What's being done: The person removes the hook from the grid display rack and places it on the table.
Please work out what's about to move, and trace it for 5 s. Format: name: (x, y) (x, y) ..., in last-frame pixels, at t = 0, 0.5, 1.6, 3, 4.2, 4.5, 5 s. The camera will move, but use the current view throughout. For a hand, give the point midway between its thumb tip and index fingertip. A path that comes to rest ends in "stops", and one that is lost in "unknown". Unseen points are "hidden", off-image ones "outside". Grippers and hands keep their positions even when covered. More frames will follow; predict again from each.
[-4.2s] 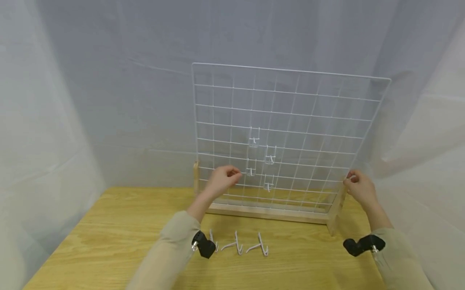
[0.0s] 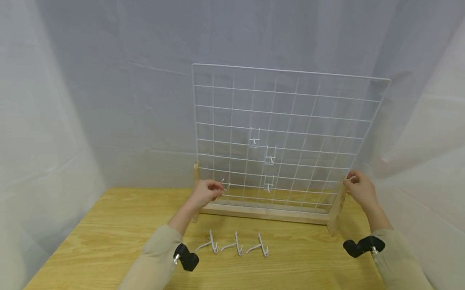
white metal display hook: (225, 186) (214, 195) (193, 212) (186, 237) stops
left hand: (217, 189) (206, 197) (183, 213) (176, 236) stops

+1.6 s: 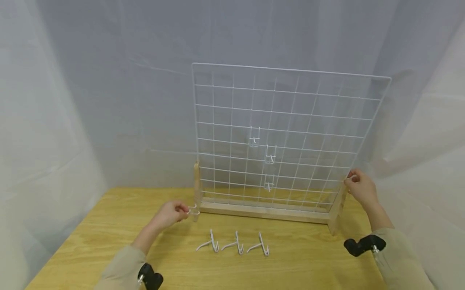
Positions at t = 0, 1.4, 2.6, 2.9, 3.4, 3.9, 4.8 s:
white metal display hook: (193, 211) (186, 236) (186, 238) stops
left hand: (184, 212) (177, 235) (179, 238) (180, 238) (178, 238) (177, 231) (200, 208)

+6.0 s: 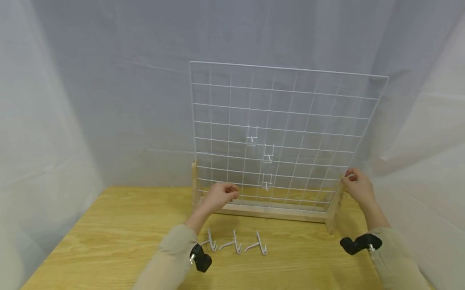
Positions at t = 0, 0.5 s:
left hand: (233, 190) (244, 185)

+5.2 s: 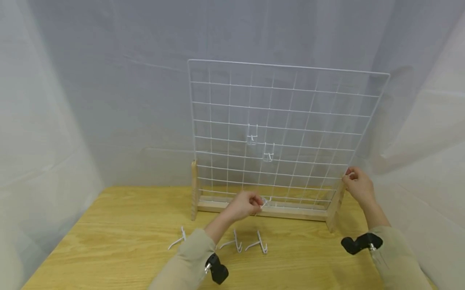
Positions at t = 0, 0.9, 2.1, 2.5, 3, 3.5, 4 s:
white metal display hook: (267, 203) (266, 217) (256, 242) (257, 251) (259, 256) (259, 258) (258, 261)
left hand: (254, 207) (252, 220) (242, 243) (243, 250) (244, 254) (245, 257) (244, 260)

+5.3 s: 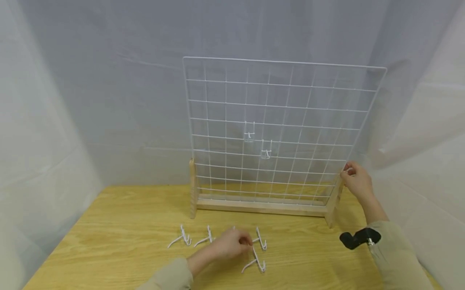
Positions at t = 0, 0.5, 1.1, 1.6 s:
left hand: (245, 245) (245, 225) (244, 198) (243, 181)

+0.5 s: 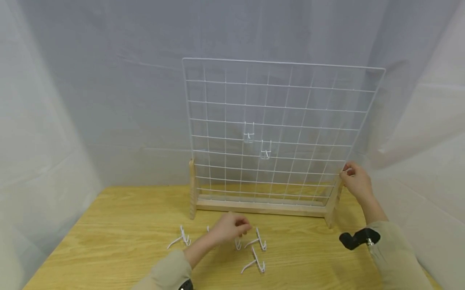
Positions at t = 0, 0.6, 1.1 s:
left hand: (244, 225) (244, 198) (243, 182)

